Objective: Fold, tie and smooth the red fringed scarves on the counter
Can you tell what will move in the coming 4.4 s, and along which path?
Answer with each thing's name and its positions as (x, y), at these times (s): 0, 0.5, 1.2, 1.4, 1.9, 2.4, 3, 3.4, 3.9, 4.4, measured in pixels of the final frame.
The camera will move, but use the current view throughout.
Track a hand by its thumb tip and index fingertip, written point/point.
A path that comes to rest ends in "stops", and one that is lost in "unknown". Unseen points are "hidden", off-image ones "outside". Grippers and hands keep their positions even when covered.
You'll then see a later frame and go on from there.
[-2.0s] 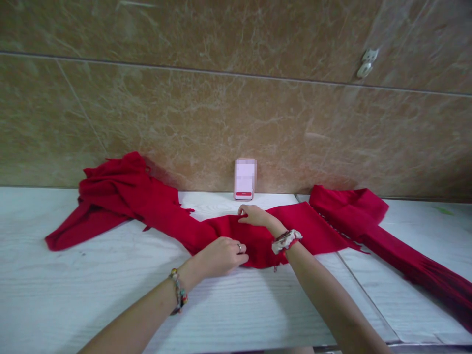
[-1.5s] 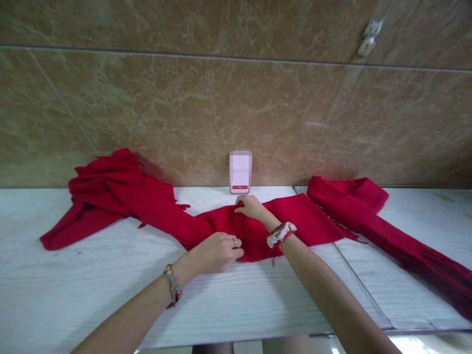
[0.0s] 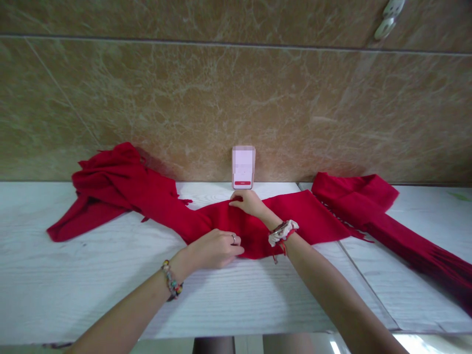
long red fringed scarf: (223, 217) (223, 215) (230, 225) (233, 229) (235, 228) (238, 228) (242, 223) (243, 225) (242, 222) (243, 220)
left hand: (235, 254)/(237, 256) (243, 258)/(249, 241) (233, 238)/(237, 239) (229, 239)/(233, 222) (228, 237)/(232, 219) (243, 238)/(241, 216) (235, 244)/(239, 249) (236, 242)/(240, 243) (237, 249)/(242, 248) (241, 230)/(241, 229)
right hand: (229, 204)/(229, 204) (241, 206)/(242, 206) (243, 226)/(240, 210) (245, 245)/(242, 220) unknown

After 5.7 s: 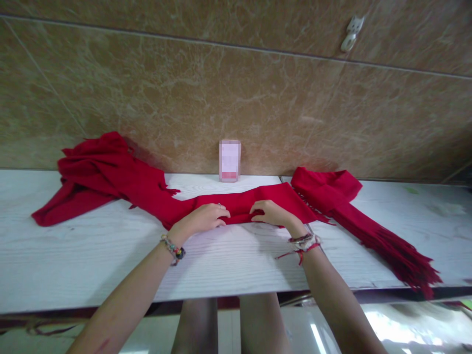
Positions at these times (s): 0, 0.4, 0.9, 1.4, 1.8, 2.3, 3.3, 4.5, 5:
long red fringed scarf: (226, 206) (227, 209) (222, 209) (216, 210) (214, 210) (215, 209) (222, 216) (226, 217) (228, 217)
left hand: (224, 223)/(229, 222) (223, 231)/(233, 232) (220, 239)/(229, 236) (221, 244)/(231, 237) (222, 244)/(232, 237) (222, 246)/(231, 237) (224, 229)/(214, 205) (224, 209)/(221, 198) (223, 242)/(228, 206)
right hand: (252, 218)/(248, 218) (248, 213)/(246, 216) (235, 218)/(231, 214) (227, 198)/(225, 197) (224, 198)/(223, 198) (225, 194)/(223, 194) (225, 220)/(231, 200) (227, 231)/(235, 205) (233, 235)/(238, 203)

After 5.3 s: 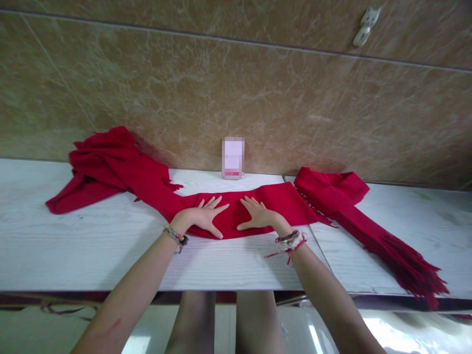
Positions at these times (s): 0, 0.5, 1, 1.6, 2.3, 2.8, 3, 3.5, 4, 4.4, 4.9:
long red fringed scarf: (228, 214) (228, 214) (226, 214) (217, 210) (214, 211) (211, 208) stops
left hand: (221, 240)/(228, 206) (231, 226)/(227, 201) (217, 211)/(210, 196) (185, 209)/(192, 200) (167, 207)/(176, 210) (170, 216)/(175, 218) (167, 202)/(176, 206) (174, 225)/(182, 220) (181, 221)/(190, 223) (183, 218)/(187, 221) (190, 227)/(193, 229)
right hand: (235, 231)/(240, 199) (235, 213)/(242, 193) (235, 210)/(241, 196) (240, 208)/(245, 195) (239, 207)/(242, 195) (220, 225)/(211, 217) (223, 214)/(216, 217) (217, 230)/(211, 232) (216, 234)/(210, 229) (218, 228)/(212, 226) (221, 226)/(212, 231)

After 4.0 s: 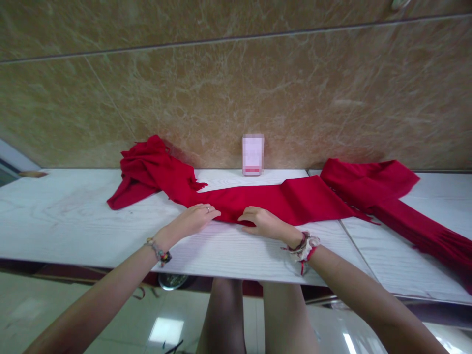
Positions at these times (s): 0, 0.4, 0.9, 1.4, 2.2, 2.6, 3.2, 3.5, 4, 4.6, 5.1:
left hand: (209, 216)/(217, 218) (211, 213)/(214, 216) (217, 222)/(220, 224) (220, 221)/(222, 222) (217, 221)/(221, 224) (217, 219)/(223, 219) (220, 201)/(222, 205) (225, 204)/(221, 191) (219, 208)/(215, 192) (218, 211)/(215, 192) (221, 219)/(219, 195)
right hand: (241, 228)/(236, 223) (243, 222)/(237, 220) (246, 221)/(238, 225) (238, 194)/(234, 196) (220, 183)/(218, 183) (225, 192)/(222, 184) (229, 208)/(226, 197) (228, 210)/(229, 194) (229, 213)/(220, 207) (229, 223)/(220, 214) (245, 203)/(246, 191)

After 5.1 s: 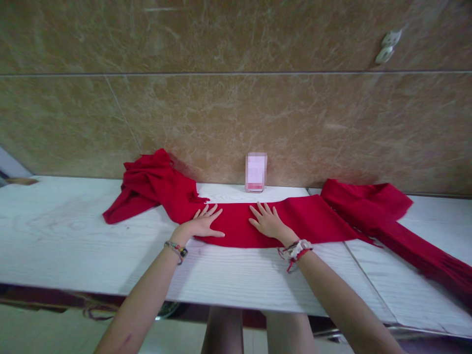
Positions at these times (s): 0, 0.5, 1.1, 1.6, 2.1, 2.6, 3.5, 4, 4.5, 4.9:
left hand: (224, 237)/(221, 210) (221, 233)/(223, 212) (185, 229)/(197, 228) (187, 218)/(194, 221) (203, 241)/(204, 242) (209, 244)/(212, 244) (184, 222)/(187, 225) (178, 234)/(181, 237) (165, 237)/(170, 234) (118, 207)/(124, 200)

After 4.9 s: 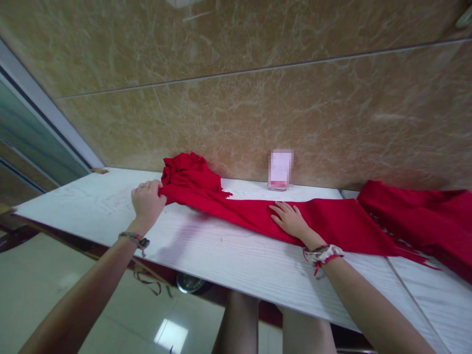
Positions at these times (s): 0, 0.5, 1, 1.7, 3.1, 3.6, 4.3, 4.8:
left hand: (161, 194)/(165, 189) (166, 214)/(176, 209) (163, 198)/(166, 193) (152, 199)/(162, 190) (176, 182)/(182, 183) (174, 212)/(178, 215) (205, 231)/(210, 228) (207, 227)/(220, 226)
right hand: (273, 216)/(269, 207) (273, 215)/(269, 207) (273, 215)/(269, 207) (273, 215)/(269, 207) (273, 215)/(269, 207) (273, 215)/(269, 207) (251, 239)/(247, 238) (253, 236)/(245, 236)

